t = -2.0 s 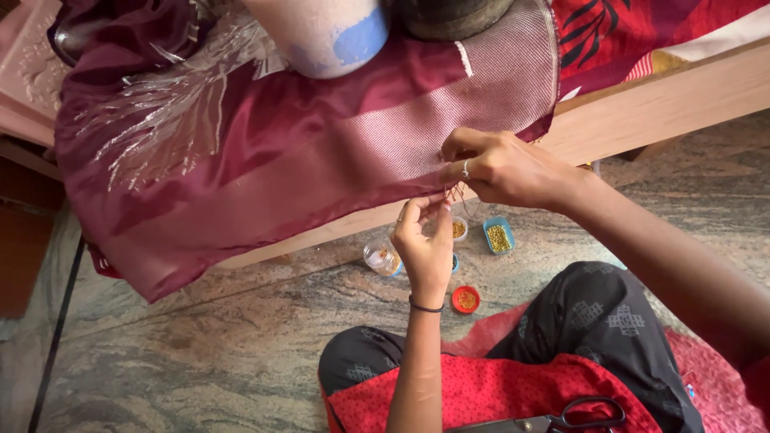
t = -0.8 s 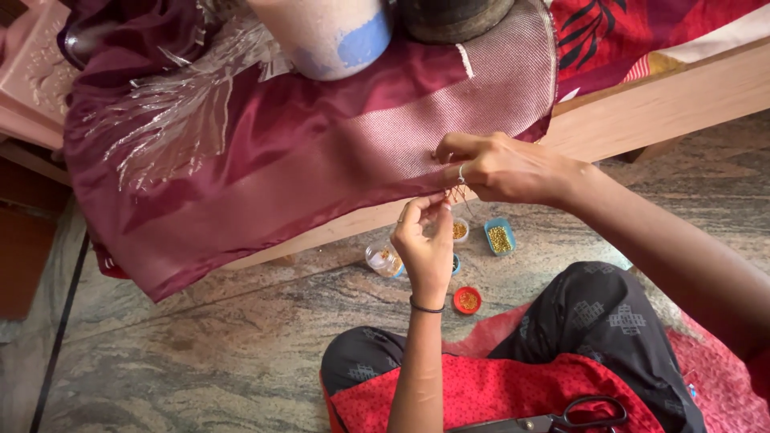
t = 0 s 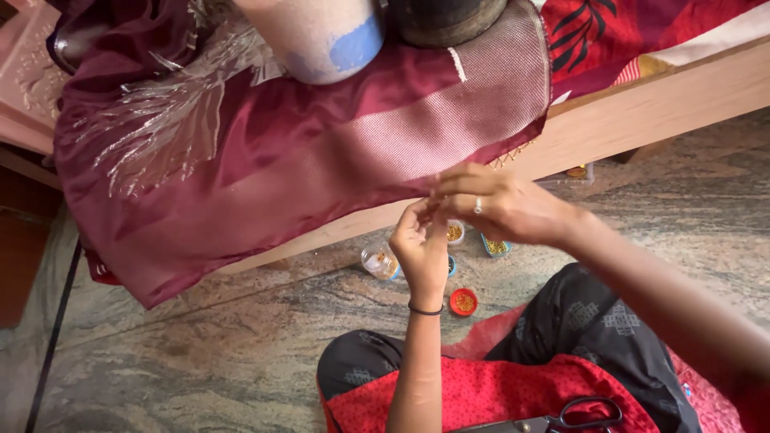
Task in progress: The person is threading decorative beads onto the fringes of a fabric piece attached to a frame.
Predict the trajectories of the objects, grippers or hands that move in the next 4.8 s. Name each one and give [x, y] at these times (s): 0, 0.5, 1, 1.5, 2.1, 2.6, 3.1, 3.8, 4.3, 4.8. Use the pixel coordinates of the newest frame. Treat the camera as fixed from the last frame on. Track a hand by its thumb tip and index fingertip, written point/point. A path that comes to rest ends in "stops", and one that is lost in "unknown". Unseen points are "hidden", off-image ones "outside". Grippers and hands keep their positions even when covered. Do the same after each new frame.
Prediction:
maroon fabric with beaded edge: [301, 155] [297, 154] [297, 154] [297, 154] [297, 154] [289, 155] [296, 152] [293, 154] [280, 154] [292, 144]
needle with maroon thread: [437, 200] [456, 242] [466, 243] [482, 289] [494, 317] [491, 315] [492, 315] [483, 313] [515, 177] [555, 151]
left hand: [443, 208]/[439, 200] [443, 212]/[440, 208] [442, 219]/[441, 210] [458, 243]/[462, 233] [463, 244]/[465, 231] [428, 191]/[434, 190] [433, 199]/[443, 196] [437, 200]/[437, 192] [420, 194]/[436, 196] [430, 185]/[441, 186]
right hand: [459, 223]/[439, 211] [480, 254]/[474, 253] [489, 255]/[482, 253] [494, 298]/[490, 294] [506, 336]/[502, 337] [508, 336]/[506, 336] [507, 334]/[509, 335] [499, 332]/[498, 334] [524, 181]/[519, 174] [568, 132]/[572, 135]

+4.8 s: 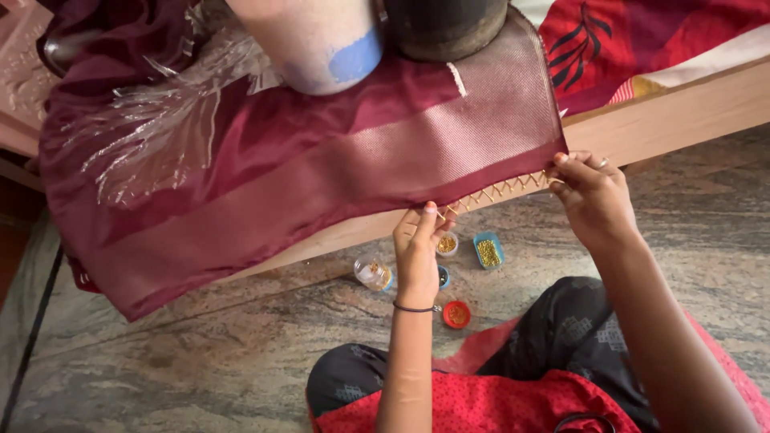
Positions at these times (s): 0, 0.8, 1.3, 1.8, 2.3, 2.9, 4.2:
maroon fabric with beaded edge: [295, 162] [308, 160] [307, 162] [306, 159] [308, 160] [312, 157] [267, 122]
needle with maroon thread: [552, 176] [575, 176] [572, 176] [573, 175] [572, 178] [577, 177] [529, 286]
left hand: [430, 205]/[441, 207] [510, 206]/[513, 201] [499, 205]/[504, 202] [504, 203]/[508, 191] [506, 202]/[509, 191] [479, 203]/[496, 192] outside/[535, 418]
right hand: [566, 157]/[570, 160] [592, 158]/[593, 158] [589, 159]/[590, 161] [590, 158]/[588, 159] [587, 160]/[587, 159] [593, 157]/[594, 156] [543, 298]/[543, 285]

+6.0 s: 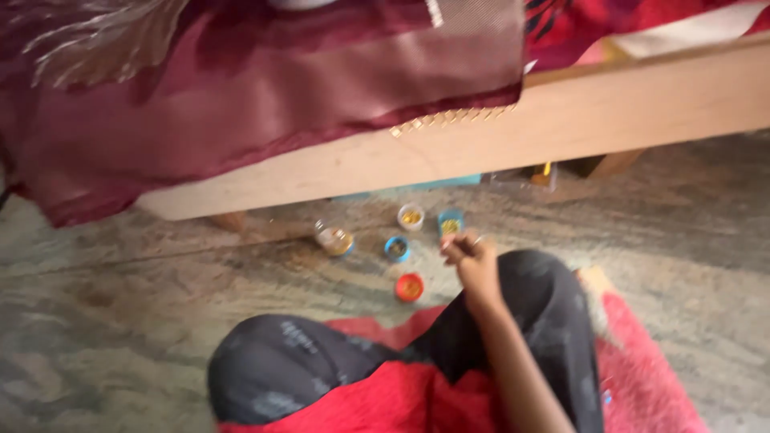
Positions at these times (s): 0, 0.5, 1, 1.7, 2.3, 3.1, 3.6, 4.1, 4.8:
needle with maroon thread: [444, 242] [443, 255] [468, 263] [455, 261] [448, 263] [440, 269] [436, 283] stops
right hand: [444, 246]/[444, 243] [448, 258]/[447, 256] [470, 264]/[471, 261] [460, 263]/[460, 258] [453, 266]/[453, 261] [446, 271]/[444, 268] [441, 285]/[440, 285] stops

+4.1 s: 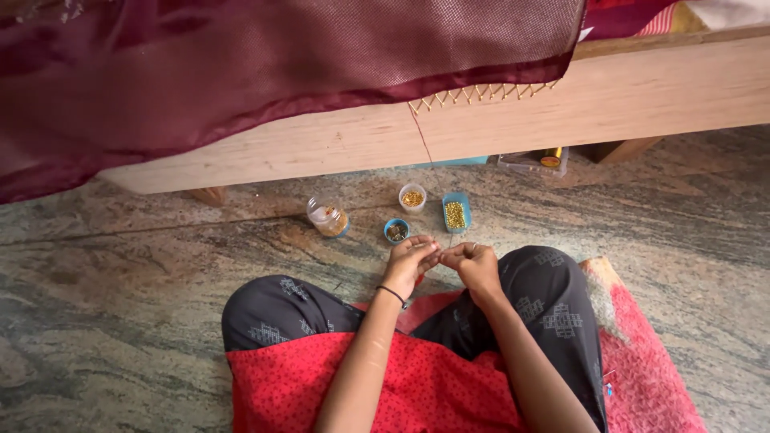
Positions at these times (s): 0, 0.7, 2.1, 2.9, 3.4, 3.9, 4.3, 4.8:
needle with maroon thread: [439, 253] [443, 253] [442, 252] [442, 250] [441, 249] [444, 238] [511, 209] [462, 225]
left hand: [430, 244]/[428, 240] [432, 244]/[431, 239] [428, 242]/[429, 238] [429, 238]/[429, 233] [431, 238]/[431, 232] [446, 241]/[443, 222] [433, 207]/[441, 188] [459, 209]/[478, 193]
right hand: [444, 256]/[444, 256] [446, 255]/[447, 254] [445, 254]/[447, 254] [446, 253]/[449, 252] [446, 251]/[448, 250] [451, 245]/[449, 237] [533, 215]/[533, 214] [464, 234]/[452, 231]

